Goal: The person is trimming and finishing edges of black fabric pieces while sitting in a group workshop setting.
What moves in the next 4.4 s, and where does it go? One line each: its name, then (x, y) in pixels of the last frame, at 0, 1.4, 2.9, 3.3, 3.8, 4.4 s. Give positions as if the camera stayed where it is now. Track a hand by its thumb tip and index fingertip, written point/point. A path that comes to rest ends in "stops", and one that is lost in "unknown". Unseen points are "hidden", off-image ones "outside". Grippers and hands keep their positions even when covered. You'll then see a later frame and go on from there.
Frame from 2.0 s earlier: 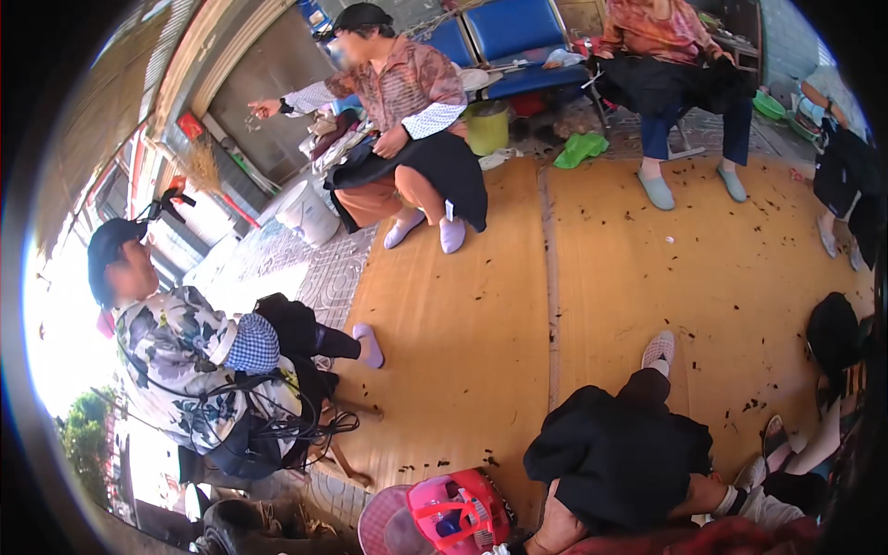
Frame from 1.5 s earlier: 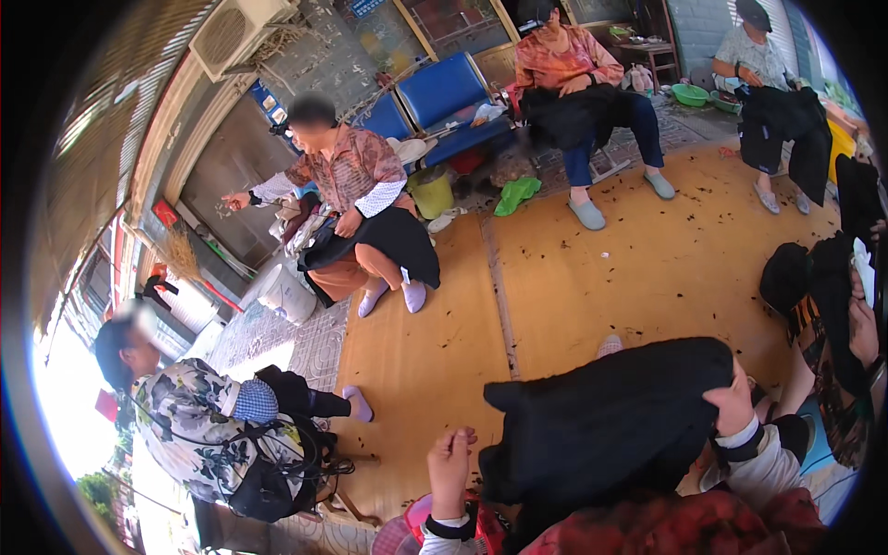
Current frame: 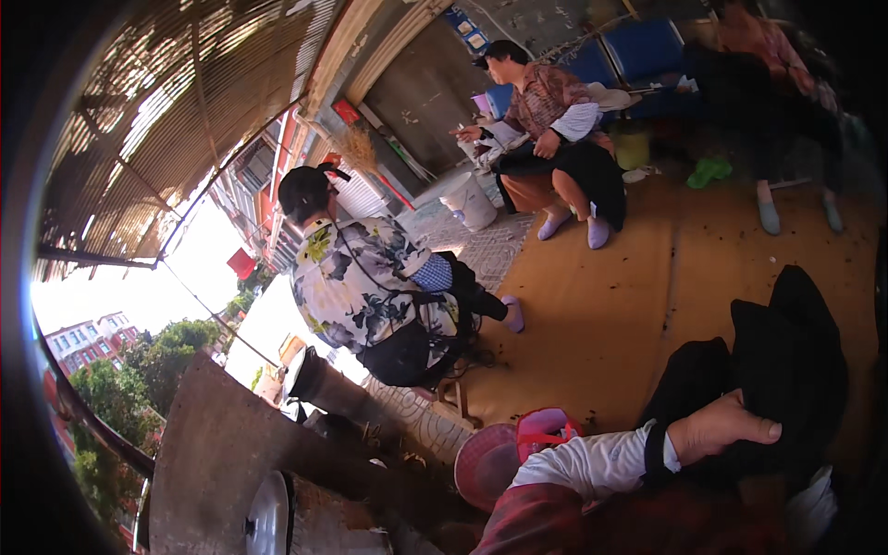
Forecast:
black fabric garment: (777, 368) (715, 412) stops
pink bag with red handles: (549, 432) (549, 432) (549, 432) (553, 443) (552, 447) (550, 459)
left hand: (776, 434)/(795, 394) (565, 348)/(558, 342) (623, 398)/(626, 386) (551, 448)/(556, 451) (565, 464)/(564, 467) (538, 476)/(535, 465)
right hand: (768, 446)/(760, 452) (765, 464)/(770, 440) (824, 413)/(826, 418) (803, 422)/(806, 419) (823, 411)/(827, 407) (821, 428)/(825, 422)

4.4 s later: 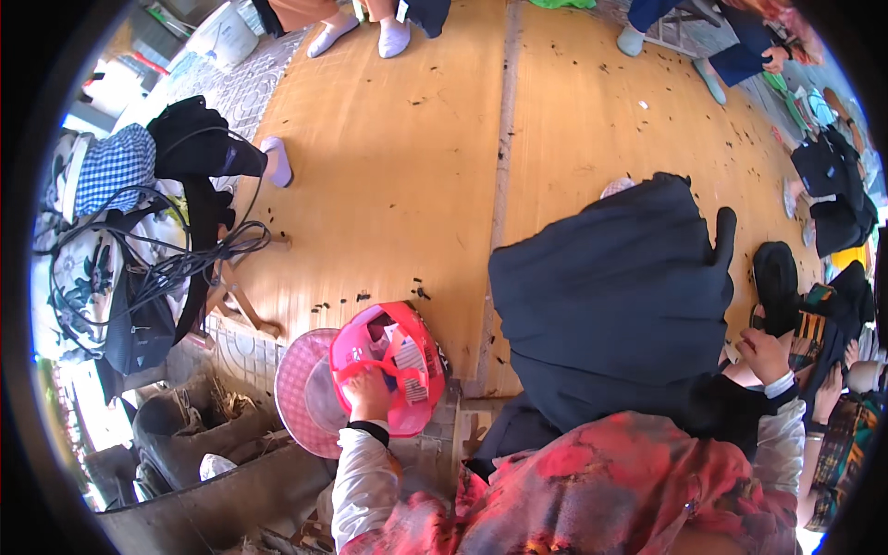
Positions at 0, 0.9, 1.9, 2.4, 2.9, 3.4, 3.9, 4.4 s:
black fabric garment: (610, 305) (610, 305) (614, 284) (700, 313) (740, 340) (690, 332) (677, 327) (702, 327)
pink bag with red handles: (390, 365) hidden hidden hidden (399, 347) (389, 360) (389, 361) (378, 359)
left hand: (382, 384)/(372, 367) (504, 295)/(499, 279) (480, 312)/(475, 294) (531, 288)/(525, 265) (455, 336)/(453, 311) (380, 392)/(366, 386) (376, 404)/(371, 395) (410, 385)/(395, 384)
right hand: (743, 347)/(745, 339) (730, 397)/(733, 399) (657, 315)/(641, 297) (699, 331)/(687, 313) (767, 324)/(744, 304) (759, 317)/(745, 303) (750, 312)/(735, 300) (729, 325)/(718, 315)

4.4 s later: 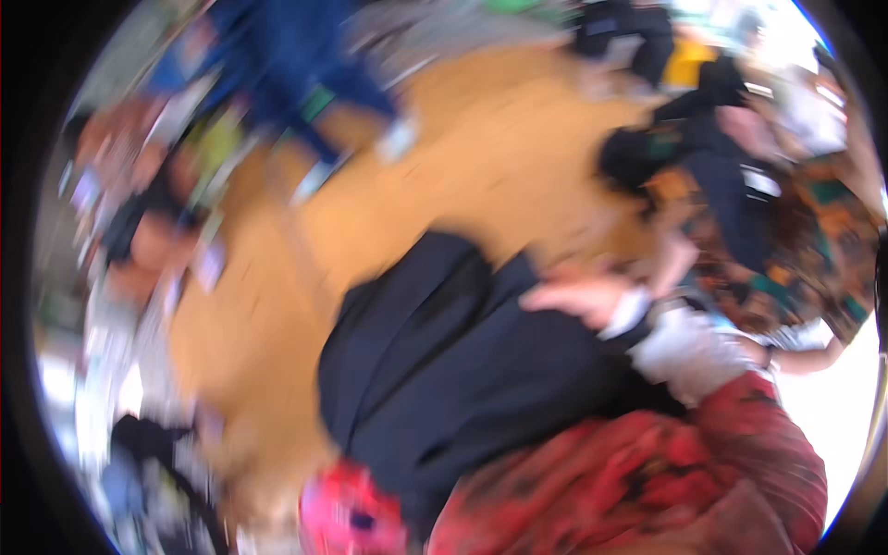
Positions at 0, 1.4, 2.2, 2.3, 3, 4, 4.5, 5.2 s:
black fabric garment: (451, 368) (438, 371) (428, 356) stops
blue plastic water bottle: (358, 522) hidden (351, 531) (352, 533) (291, 542) (574, 469) hidden hidden
blue bottle cap: hidden hidden (341, 540) (340, 541) outside (600, 427) hidden hidden
pink bag with red handles: (350, 511) (345, 498) outside stops
left hand: (385, 513)/(377, 518) (379, 507)/(361, 510) (356, 539)/(325, 538) (355, 540)/(324, 539) (314, 548)/(254, 545) (564, 524)/(519, 432) unknown
right hand: (536, 300)/(536, 290) (513, 349)/(517, 325) (536, 290)/(534, 263) (535, 288)/(533, 261) (535, 279)/(524, 238) (545, 528)/(553, 421) (711, 421)/(711, 412) (686, 410)/(683, 406)

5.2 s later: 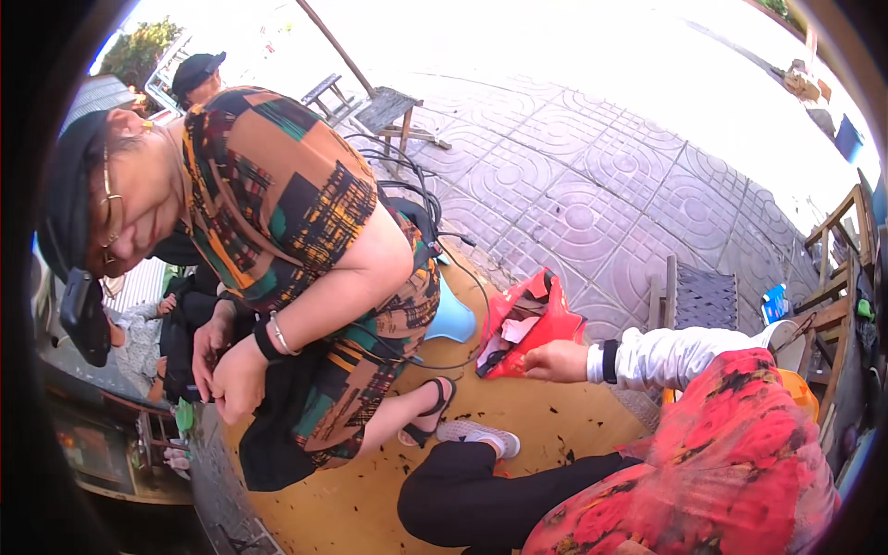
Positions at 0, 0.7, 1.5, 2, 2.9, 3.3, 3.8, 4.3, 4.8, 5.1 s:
right hand: (530, 380)/(528, 374) outside outside outside (247, 482)/(248, 448) outside outside (344, 487)/(337, 462) (356, 536)/(368, 525) outside

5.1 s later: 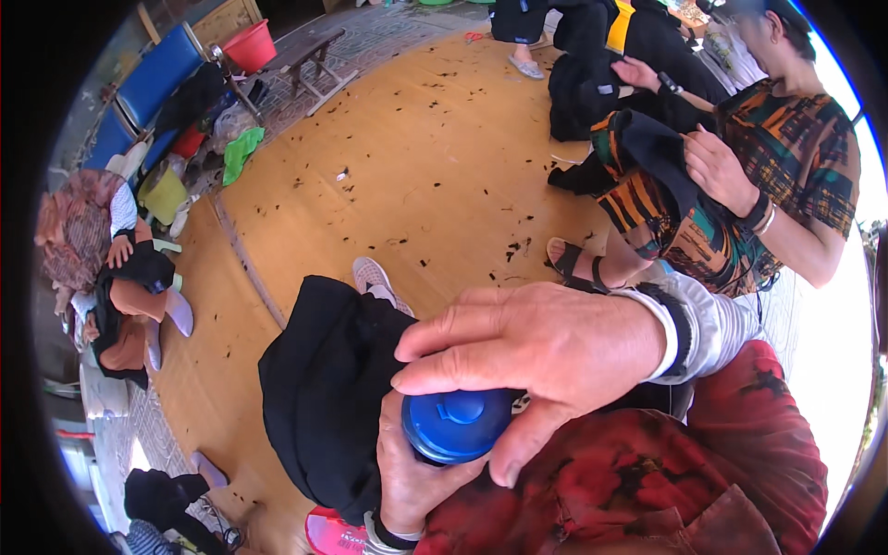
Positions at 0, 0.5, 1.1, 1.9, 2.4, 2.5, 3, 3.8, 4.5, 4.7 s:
blue plastic water bottle: (452, 430) (455, 485) (450, 504) outside hidden hidden hidden hidden hidden hidden
blue bottle cap: (458, 413) (469, 516) (470, 546) (616, 311) (646, 293) (645, 292) (637, 289) (630, 289) (636, 293) (624, 287)
left hand: (497, 452)/(415, 386) (490, 500)/(418, 446) (483, 513)/(405, 466) outside unknown
right hand: (513, 465)/(411, 368) (530, 541)/(438, 537) (525, 547)/(441, 553) (623, 371)/(617, 296) (641, 310)/(646, 279) (640, 306)/(646, 276) (635, 301)/(642, 273) (627, 303)/(638, 273) (632, 305)/(644, 276) (622, 302)/(629, 271)

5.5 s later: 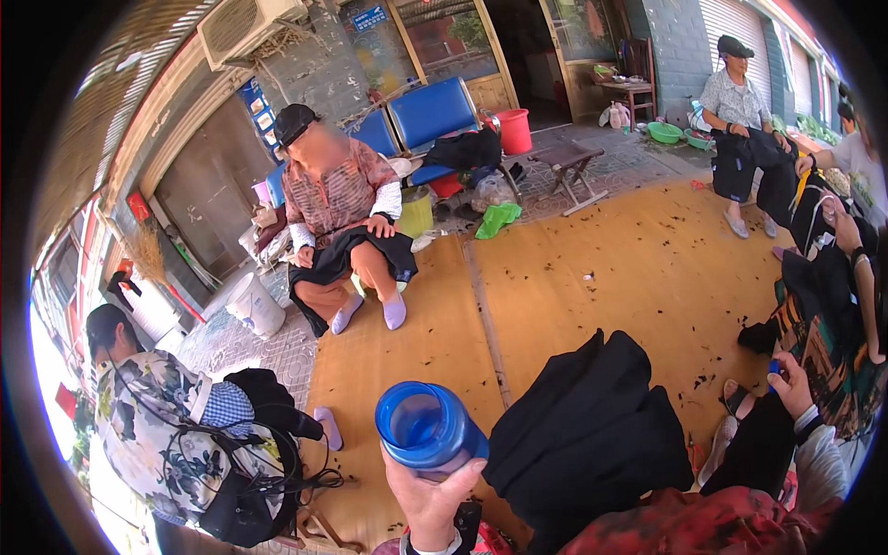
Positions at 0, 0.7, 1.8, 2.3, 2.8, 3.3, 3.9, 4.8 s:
blue plastic water bottle: (433, 433) (428, 414) (411, 413) (469, 515) outside outside outside outside
left hand: (487, 462)/(415, 410) (467, 438)/(406, 400) (444, 432)/(390, 393) (552, 531)/(434, 451) outside outside outside outside

